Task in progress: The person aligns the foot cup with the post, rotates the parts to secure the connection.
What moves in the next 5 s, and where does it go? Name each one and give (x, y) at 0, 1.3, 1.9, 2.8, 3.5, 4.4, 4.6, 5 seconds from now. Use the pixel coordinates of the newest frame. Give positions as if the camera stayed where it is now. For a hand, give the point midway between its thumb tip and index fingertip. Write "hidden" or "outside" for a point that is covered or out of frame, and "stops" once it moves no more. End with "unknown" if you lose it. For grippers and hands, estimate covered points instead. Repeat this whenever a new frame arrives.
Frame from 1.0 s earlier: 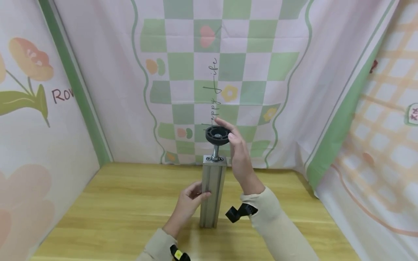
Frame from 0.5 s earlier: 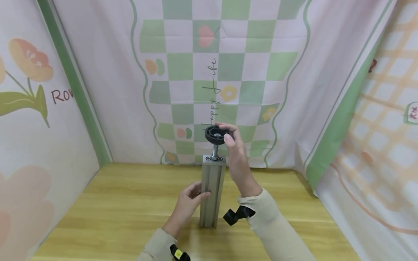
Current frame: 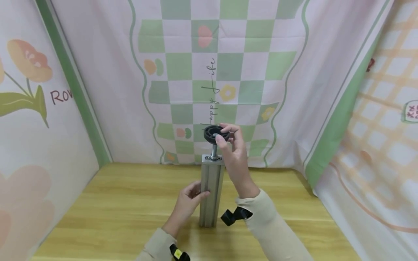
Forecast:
right hand: (228, 135) (227, 127) (228, 132) (223, 137) (229, 129) (230, 136) (228, 138) (224, 137)

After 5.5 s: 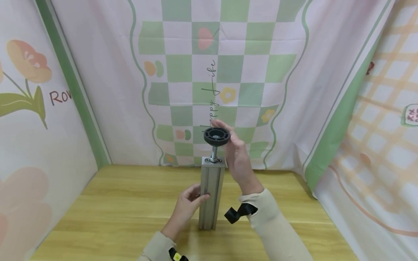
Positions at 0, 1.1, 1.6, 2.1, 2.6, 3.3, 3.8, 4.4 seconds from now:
right hand: (231, 128) (229, 138) (226, 137) (233, 127) (229, 131) (229, 138) (231, 134) (230, 131)

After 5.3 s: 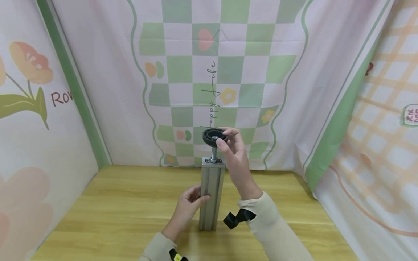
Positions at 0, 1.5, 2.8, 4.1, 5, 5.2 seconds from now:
right hand: (230, 139) (230, 133) (226, 135) (229, 136) (229, 135) (234, 128)

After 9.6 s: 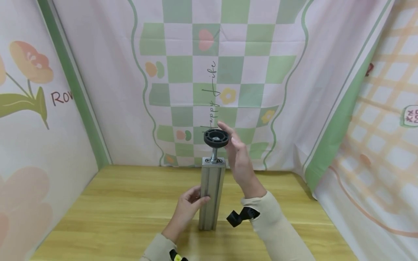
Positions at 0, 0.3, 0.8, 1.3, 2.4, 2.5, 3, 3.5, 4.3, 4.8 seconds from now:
right hand: (234, 130) (232, 132) (232, 135) (228, 142) (231, 134) (231, 134) (231, 141) (229, 143) (232, 139) (228, 143)

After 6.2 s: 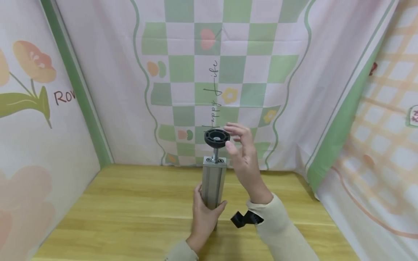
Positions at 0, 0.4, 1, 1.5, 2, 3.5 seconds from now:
black foot cup with threaded stem: (217, 138) (217, 138) (222, 137) (242, 142) (255, 167) hidden
silver aluminum post: (212, 193) (212, 194) (213, 192) (210, 190) (200, 196) hidden
left hand: (224, 190) (224, 192) (226, 192) (220, 193) (208, 197) unknown
right hand: (234, 136) (229, 139) (234, 139) (253, 146) (265, 172) unknown

